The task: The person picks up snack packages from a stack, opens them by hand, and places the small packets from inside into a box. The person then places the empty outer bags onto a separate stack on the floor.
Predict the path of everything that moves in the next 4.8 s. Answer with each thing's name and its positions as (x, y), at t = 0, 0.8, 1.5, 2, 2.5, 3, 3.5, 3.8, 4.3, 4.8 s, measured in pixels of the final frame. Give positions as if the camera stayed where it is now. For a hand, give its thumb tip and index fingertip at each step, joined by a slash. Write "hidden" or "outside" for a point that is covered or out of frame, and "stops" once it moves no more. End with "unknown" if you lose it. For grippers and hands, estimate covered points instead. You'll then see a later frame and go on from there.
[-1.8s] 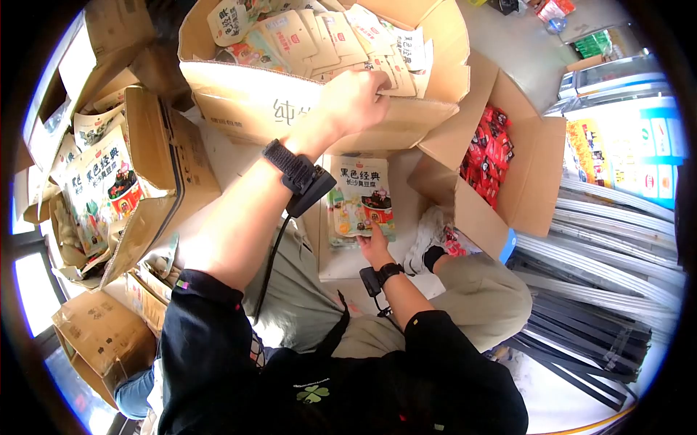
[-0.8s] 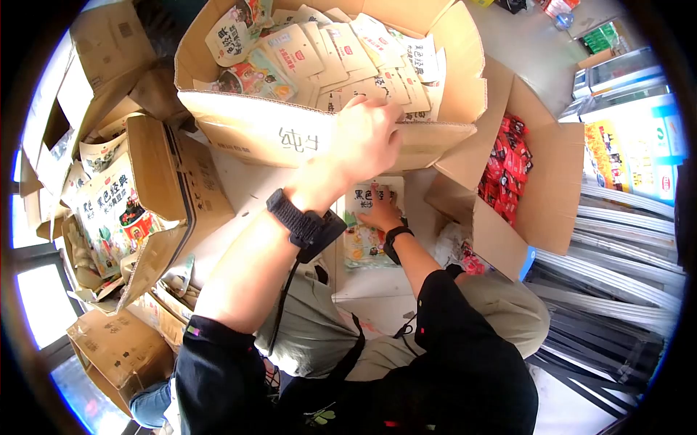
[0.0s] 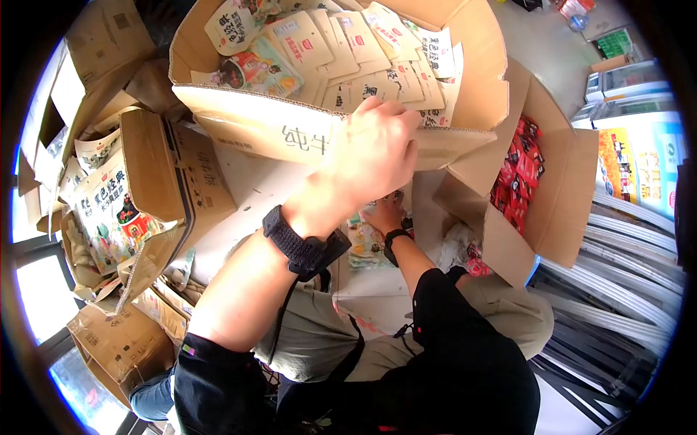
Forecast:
white printed tofu snack bag: (370, 231) (379, 216) stops
white printed tofu snack bag: (296, 46) (296, 46) (296, 46) (296, 46) (288, 24) outside (593, 216) (565, 236) (473, 251) (502, 240)
left hand: (404, 139)/(407, 127) (410, 135)/(409, 122) (426, 197)/(404, 136) (405, 183)/(405, 139) (409, 172)/(408, 136) (421, 167)/(412, 121) (497, 247)/(498, 238) (515, 222)/(507, 213) (480, 224)/(477, 215) (505, 189)/(505, 187)
right hand: (363, 213)/(379, 181) (363, 218)/(368, 205) (385, 6)/(385, 7) (322, 58)/(324, 44) (310, 21)/(308, 21) unknown

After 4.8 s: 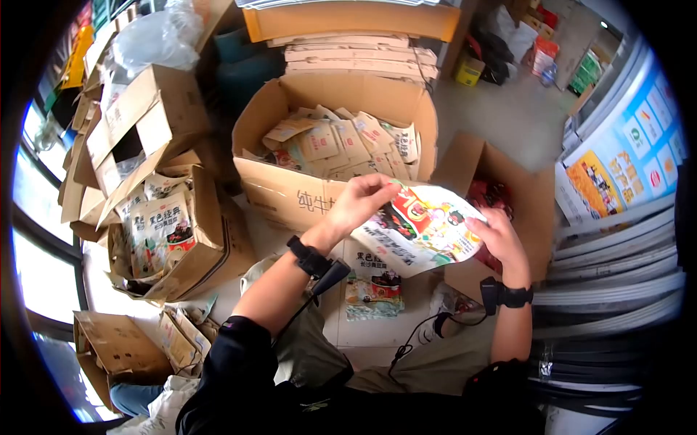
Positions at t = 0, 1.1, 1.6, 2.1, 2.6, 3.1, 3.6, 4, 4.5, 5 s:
white printed tofu snack bag: (417, 226) (424, 238) (424, 235) (425, 235) (426, 231) (434, 239) (438, 242) (428, 227) (431, 234) (426, 212)
left hand: (395, 186)/(399, 188) (425, 226)/(422, 228) (426, 219)/(423, 221) (425, 225)/(424, 221) (419, 223)/(421, 218) (411, 243)/(429, 230) (410, 256)/(434, 238) (403, 236)/(423, 220) (423, 221)/(421, 219) (407, 180)/(407, 187)
right hand: (466, 219)/(461, 219) (431, 211)/(438, 221) (430, 203)/(433, 215) (430, 210)/(433, 215) (433, 213)/(439, 220) (443, 210)/(450, 218) (468, 206)/(471, 211) (448, 222)/(456, 225) (473, 209)/(473, 207) (458, 208)/(450, 213)

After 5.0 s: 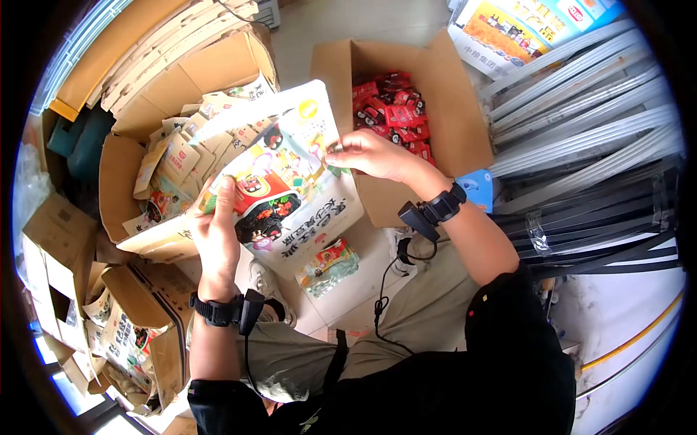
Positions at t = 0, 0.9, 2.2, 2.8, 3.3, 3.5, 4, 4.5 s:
white printed tofu snack bag: (285, 190) (390, 127) (384, 117) (380, 59) (288, 151) (268, 167) (228, 149) (305, 133)
left hand: (229, 179)/(240, 182) (332, 108)/(348, 101) (295, 139)/(307, 133) (296, 139)/(308, 136) (205, 143)/(231, 134) (189, 152)/(210, 140) (161, 166)/(176, 144) (178, 167)/(144, 152)
right hand: (326, 155)/(323, 164) (441, 98)/(432, 97) (359, 121)/(361, 125) (413, 77)/(398, 72) (393, 158)/(364, 143) (387, 172)/(349, 157) (339, 136)/(331, 112) (388, 103)/(381, 94)

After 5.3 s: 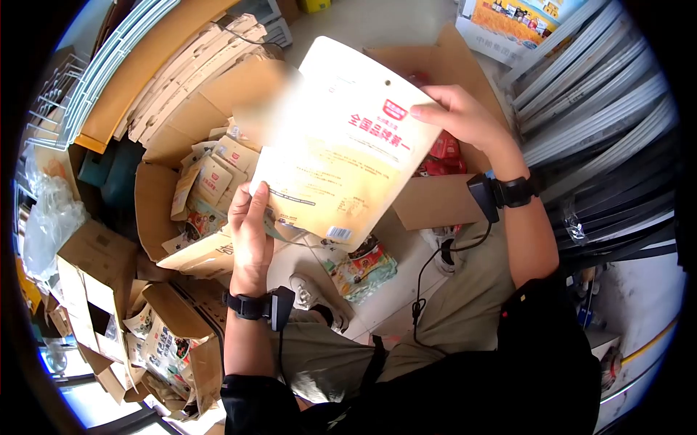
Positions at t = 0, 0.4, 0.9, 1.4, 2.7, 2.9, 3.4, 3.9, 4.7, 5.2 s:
white printed tofu snack bag: (343, 145) (350, 144) (367, 150) (370, 157) (320, 189) (292, 179) (285, 187) (282, 189) (325, 226) (363, 265)
left hand: (262, 180)/(271, 184) (267, 182)/(273, 184) (286, 188)/(297, 190) (293, 189)/(305, 194) (273, 207)/(283, 195) (233, 209)/(244, 190) (219, 212)/(235, 193) (230, 211)/(233, 194) (209, 207)/(191, 193) (206, 212)/(195, 195)
right hand: (410, 109)/(404, 108) (420, 97)/(406, 95) (425, 89)/(410, 89) (421, 92)/(408, 94) (367, 142)/(374, 127) (373, 134)/(368, 153) (344, 197)/(331, 200) (364, 167)/(349, 155) (372, 223)/(365, 220) (394, 271)/(390, 267)

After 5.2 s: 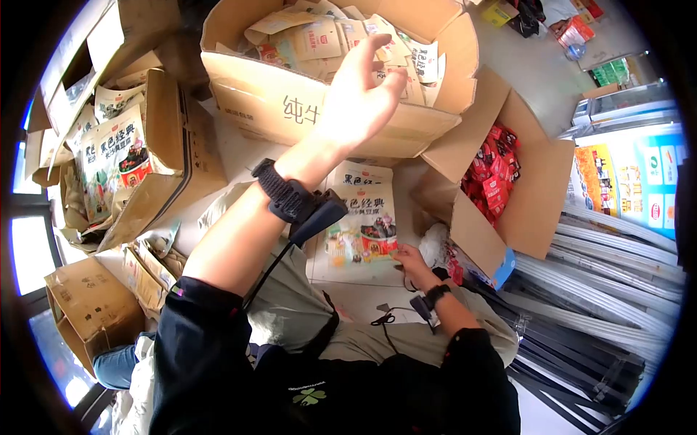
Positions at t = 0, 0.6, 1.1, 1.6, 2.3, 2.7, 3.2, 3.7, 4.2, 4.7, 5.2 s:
white printed tofu snack bag: (362, 225) (360, 208) (360, 217) stops
white printed tofu snack bag: (363, 81) (363, 81) (363, 81) (363, 81) (354, 85) (454, 50) (492, 137) (497, 194) (467, 218) (472, 202) (468, 195)
left hand: (400, 69)/(385, 41) (400, 114)/(402, 95) (362, 128)/(359, 92) (360, 132)/(354, 102) (364, 125)/(357, 96) (381, 119)/(364, 92) (438, 54)/(455, 61) (494, 187)/(499, 182) (462, 196)/(468, 183) (475, 194)/(471, 191) (474, 185)/(475, 180)
right hand: (392, 254)/(390, 248) (384, 224)/(383, 222) (427, 124)/(417, 121) (365, 45)/(364, 46) (370, 62)/(378, 66) (477, 22)/(470, 24) (549, 224)/(534, 216) (526, 192)/(522, 183) (486, 190)/(485, 189) (490, 182)/(491, 194) (483, 172)/(478, 180)

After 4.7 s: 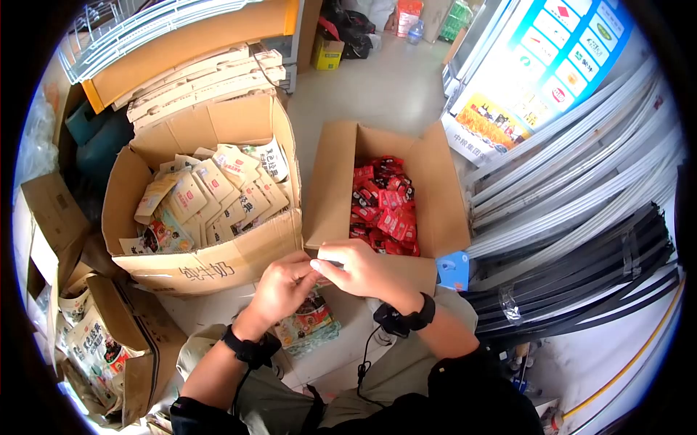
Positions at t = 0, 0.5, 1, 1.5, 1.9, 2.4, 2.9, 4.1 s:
white printed tofu snack bag: (323, 277) (317, 274) (318, 279) (308, 272) (324, 273) (360, 253) (325, 255) (428, 157)
left hand: (320, 271)/(318, 270) (313, 266)/(311, 262) (316, 271)/(313, 269) (310, 268)/(309, 263) (312, 280)/(313, 270) (305, 278)/(311, 271) (294, 246)/(291, 260) (335, 207)/(347, 209)
right hand: (316, 260)/(332, 262) (314, 251)/(322, 256) (323, 245)/(328, 247) (315, 251)/(322, 252) (329, 229)/(341, 236) (413, 185)/(412, 193) (385, 198)/(379, 186) (444, 176)/(435, 171)

